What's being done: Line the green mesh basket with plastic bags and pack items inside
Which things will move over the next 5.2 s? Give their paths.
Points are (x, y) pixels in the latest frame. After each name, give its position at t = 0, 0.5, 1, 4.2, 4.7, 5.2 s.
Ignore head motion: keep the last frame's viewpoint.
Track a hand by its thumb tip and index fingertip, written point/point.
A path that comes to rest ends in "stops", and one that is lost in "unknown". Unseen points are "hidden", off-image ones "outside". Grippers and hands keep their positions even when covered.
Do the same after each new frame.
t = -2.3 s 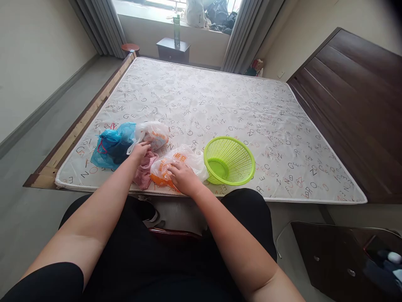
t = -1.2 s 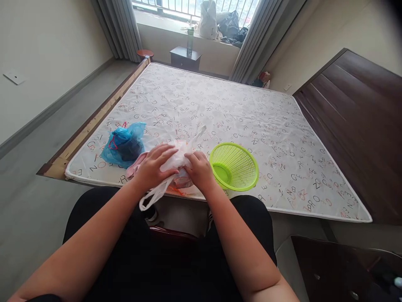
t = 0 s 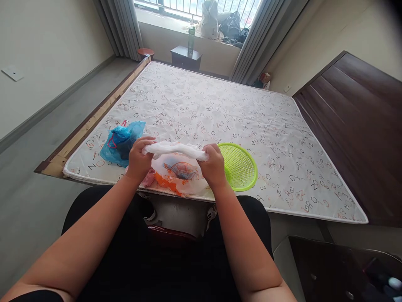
white plastic bag with orange print: (177, 164) (174, 159) (177, 163) (165, 142) (158, 141) (158, 141)
crumpled blue and clear plastic bundle: hidden hidden hidden (216, 152) (203, 158) (159, 144)
left hand: (158, 148)/(155, 146) (136, 134)/(137, 135) (147, 140)/(151, 139) (141, 139)/(143, 135) (175, 149)/(170, 139) (161, 134)/(158, 135)
right hand: (201, 155)/(202, 156) (203, 150)/(208, 142) (212, 146)/(211, 139) (222, 145)/(220, 145) (206, 149)/(205, 149) (175, 167)/(179, 146)

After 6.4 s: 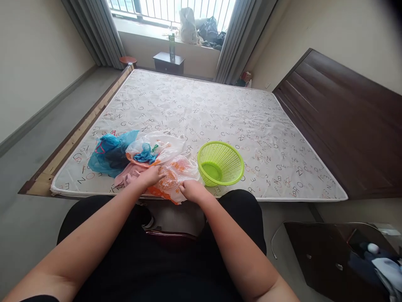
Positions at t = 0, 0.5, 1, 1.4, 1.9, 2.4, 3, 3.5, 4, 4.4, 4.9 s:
green mesh basket: (220, 164) (220, 164) (220, 164) (220, 164) (220, 164) (215, 169) (187, 182) (195, 180) stops
white plastic bag with orange print: (174, 179) (173, 189) (168, 175) (208, 133) (233, 147) (219, 161) (189, 165) (196, 168) (196, 172) (196, 176) (195, 176)
left hand: (166, 176)/(164, 173) (161, 188)/(159, 184) (147, 180)/(145, 180) (169, 151)/(164, 152) (210, 160)/(209, 158) (197, 165)/(194, 158) (169, 177)/(165, 164) (183, 163)/(171, 144) (173, 170)/(178, 159) (195, 152)/(189, 132) (182, 148)/(179, 150)
right hand: (180, 187)/(182, 192) (189, 193)/(190, 192) (182, 187)/(184, 190) (231, 161)/(228, 161) (246, 166)/(244, 168) unknown

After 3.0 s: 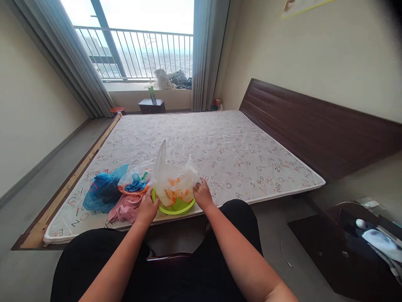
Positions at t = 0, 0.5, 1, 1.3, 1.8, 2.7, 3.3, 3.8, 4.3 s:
green mesh basket: (175, 199) (181, 195) (180, 192) (176, 191) stops
white plastic bag with orange print: (174, 183) (180, 184) (180, 188) (180, 191) (178, 190) (179, 197) (179, 194) (180, 199) (179, 195)
left hand: (159, 198)/(154, 188) (168, 183)/(156, 169) (161, 191)/(164, 180) (173, 170)/(166, 156) (162, 169)/(161, 172) (156, 201)/(147, 192) unknown
right hand: (195, 189)/(194, 188) (198, 178)/(206, 170) (200, 186)/(196, 181) (191, 170)/(188, 167) (189, 171)/(188, 170) (200, 196)/(208, 191) (202, 196)/(203, 190) (200, 210)/(199, 201) (201, 199)/(202, 192)

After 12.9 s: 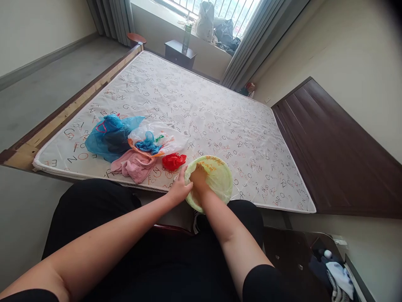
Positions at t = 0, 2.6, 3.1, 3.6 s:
green mesh basket: (210, 183) (205, 174) (209, 181) (210, 174)
white plastic bag with orange print: (212, 180) (205, 171) (207, 176) (210, 172)

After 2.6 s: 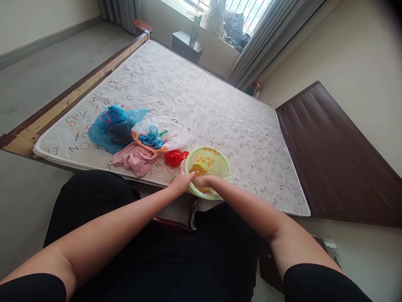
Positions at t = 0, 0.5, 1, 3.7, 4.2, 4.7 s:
green mesh basket: (208, 172) (211, 179) (212, 172) (194, 168) (200, 168) (200, 167)
white plastic bag with orange print: (208, 169) (210, 174) (212, 170) (196, 170) (202, 167) (202, 166)
left hand: (193, 173)/(185, 159) (194, 173)/(189, 158) (199, 177)/(194, 161) (188, 187)/(190, 175) unknown

